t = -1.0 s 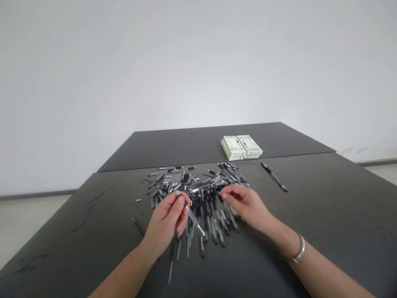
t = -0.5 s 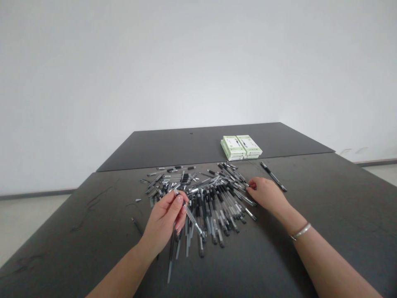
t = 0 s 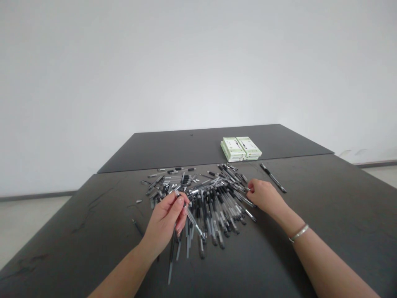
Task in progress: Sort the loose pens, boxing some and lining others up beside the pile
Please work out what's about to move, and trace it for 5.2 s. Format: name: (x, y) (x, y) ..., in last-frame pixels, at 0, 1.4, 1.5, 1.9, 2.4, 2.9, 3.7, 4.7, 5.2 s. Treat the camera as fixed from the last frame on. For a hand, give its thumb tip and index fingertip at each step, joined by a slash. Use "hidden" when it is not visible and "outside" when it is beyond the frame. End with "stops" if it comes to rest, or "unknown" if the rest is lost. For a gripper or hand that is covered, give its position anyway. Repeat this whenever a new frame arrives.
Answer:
clear pen barrel with black grip: (193, 219) (186, 209) (186, 210) (186, 213) (189, 225) (190, 225) (191, 225) (195, 219) (193, 216)
thin ink refill: hidden (219, 201) (214, 203) (227, 199) (230, 196) (231, 199) (225, 206) hidden hidden
left hand: (184, 197)/(188, 206) (192, 210)/(194, 216) (192, 212)/(195, 215) (193, 216)/(197, 216) (202, 227)/(203, 232) (203, 228)/(201, 234) (205, 227)/(202, 235) (203, 221)/(206, 216) (199, 220)/(205, 202)
right hand: (253, 191)/(250, 190) (231, 206)/(227, 207) (228, 210)/(224, 212) (232, 201)/(228, 202) (212, 207)/(213, 209) (213, 212)/(212, 214) (205, 221)/(201, 219) (244, 178)/(236, 176) (246, 181)/(239, 176)

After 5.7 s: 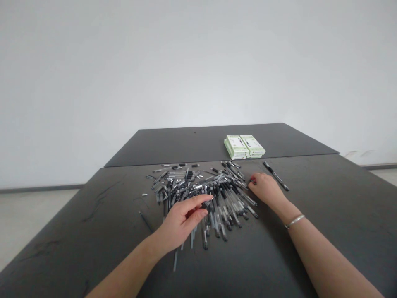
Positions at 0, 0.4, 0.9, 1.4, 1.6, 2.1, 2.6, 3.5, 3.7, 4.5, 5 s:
clear pen barrel with black grip: (198, 209) (196, 209) (194, 214) (194, 214) (196, 211) (196, 201) (197, 201) (196, 208) (195, 208) (196, 210) (197, 213)
black pen cap: hidden (234, 183) (224, 194) (223, 195) (232, 191) hidden hidden hidden hidden hidden hidden
silver pen tip cone: hidden hidden hidden hidden hidden hidden (254, 189) hidden hidden (225, 194) (222, 201)
left hand: (205, 211)/(211, 199) (202, 210)/(211, 200) (206, 212)/(212, 207) (206, 212)/(213, 209) (203, 207)/(210, 209) (200, 200)/(203, 198) (200, 201)/(204, 199) (206, 211)/(208, 202) (206, 211)/(208, 203) (206, 213)/(211, 205) (207, 215)/(215, 208)
right hand: (253, 181)/(251, 180) (237, 180)/(235, 178) (230, 192)/(229, 187) (229, 193)/(228, 189) (235, 185)/(232, 182) (233, 194)/(232, 193) (259, 181)/(254, 181) (258, 189)/(259, 191) (255, 183)/(253, 186) (226, 196)/(222, 192) (223, 203)/(218, 202)

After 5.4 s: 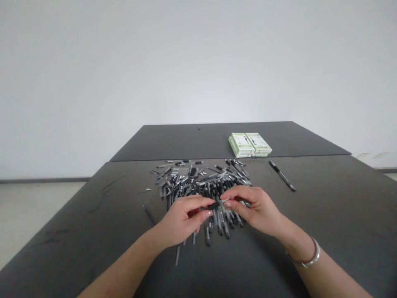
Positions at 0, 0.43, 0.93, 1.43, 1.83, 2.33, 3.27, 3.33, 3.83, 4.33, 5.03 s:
clear pen barrel with black grip: (200, 209) (200, 210) (200, 211) (201, 212) (201, 210) (200, 205) (204, 185) stops
silver pen tip cone: (225, 200) (224, 201) (223, 204) (223, 205) (225, 203) (226, 197) (225, 177) stops
left hand: (210, 213)/(218, 207) (209, 212)/(217, 206) (210, 212)/(217, 206) (210, 213)/(218, 207) (209, 211)/(218, 206) (205, 206)/(210, 191) (193, 189)/(197, 191) stops
right hand: (225, 202)/(222, 202) (225, 207)/(220, 197) (225, 205)/(225, 207) (225, 205)/(227, 211) (227, 206)/(222, 205) (226, 198)/(224, 199) (267, 166)/(263, 168) (262, 172)/(259, 173) (253, 187)/(250, 186) (247, 186)/(245, 187) (247, 195)/(243, 193)

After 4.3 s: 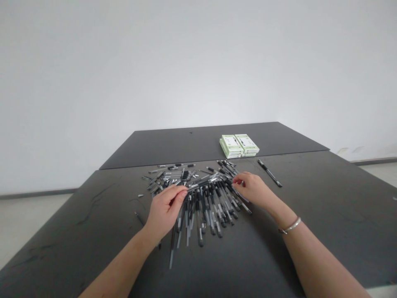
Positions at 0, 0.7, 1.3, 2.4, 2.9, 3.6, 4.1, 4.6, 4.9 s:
clear pen barrel with black grip: (195, 186) (194, 186) (195, 186) (198, 190) (197, 189) (201, 189) (216, 191) (264, 166) (268, 171)
black pen cap: hidden (234, 191) (231, 179) (232, 186) (226, 190) (225, 187) (223, 182) (258, 161) (263, 166)
silver pen tip cone: (214, 177) (214, 179) (216, 180) (221, 190) hidden hidden hidden hidden hidden
left hand: (184, 192)/(188, 193) (184, 192)/(188, 193) (184, 192)/(189, 193) (186, 197)/(193, 198) (188, 199)/(195, 200) (191, 198)/(197, 198) (202, 208)/(210, 202) (194, 204)/(203, 200) (195, 205)/(204, 205)
right hand: (236, 184)/(234, 186) (236, 193)/(232, 192) (231, 182)/(230, 181) (228, 192)/(224, 186) (221, 194)/(220, 191) (219, 191)/(220, 187) (214, 189)/(209, 195) (262, 168)/(258, 172) (268, 173)/(269, 172)

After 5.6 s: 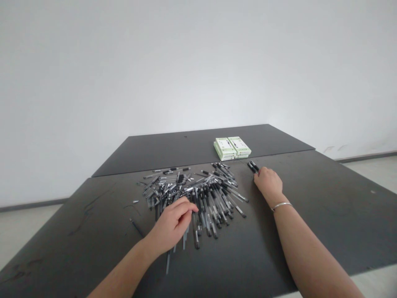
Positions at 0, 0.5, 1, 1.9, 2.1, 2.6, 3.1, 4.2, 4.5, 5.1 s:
clear pen barrel with black grip: hidden hidden hidden hidden hidden (236, 198) (203, 215) (191, 212) (190, 212) (185, 202)
left hand: (190, 210)/(198, 214) (190, 211)/(199, 215) (190, 211)/(198, 215) (189, 211)/(198, 216) (189, 211)/(198, 216) (190, 211)/(198, 215) (191, 202)/(196, 201) (179, 191)/(182, 199) (181, 191)/(184, 200) (186, 201)/(189, 202)
right hand: (258, 174)/(260, 175) (259, 174)/(262, 176) (258, 172)/(263, 174) (237, 180)/(240, 182) (234, 189)/(236, 191) (233, 191)/(234, 193) (204, 217)/(204, 217) (204, 174)/(203, 174) (201, 176)/(200, 175) (197, 168)/(197, 169)

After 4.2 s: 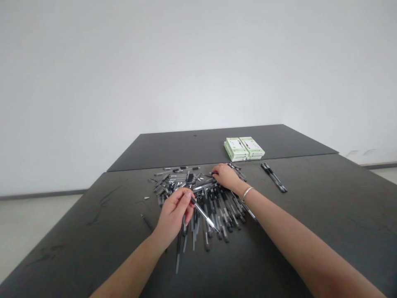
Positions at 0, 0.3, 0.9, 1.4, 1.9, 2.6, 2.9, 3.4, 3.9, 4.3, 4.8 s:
clear pen barrel with black grip: (203, 214) (202, 214) (198, 204) (197, 207) (198, 208) (198, 208) (199, 208) (198, 207) (198, 202) stops
thin ink refill: hidden hidden (206, 165) (226, 181) (228, 186) (227, 187) (217, 193) hidden hidden hidden hidden
left hand: (191, 192)/(194, 200) (194, 192)/(196, 201) (199, 202)/(201, 204) (200, 207)/(207, 200) (202, 208)/(209, 200) (203, 208)/(210, 200) (203, 208)/(211, 199) (203, 208)/(209, 198) (200, 204)/(206, 191) stops
right hand: (214, 175)/(213, 174) (211, 176)/(210, 175) (209, 168)/(208, 169) (236, 167)/(238, 157) (239, 177)/(242, 169) (240, 178)/(243, 168) (226, 187)/(229, 177) (213, 202)/(202, 194) (231, 176)/(224, 174) (239, 167)/(235, 166) (235, 169)/(233, 169)

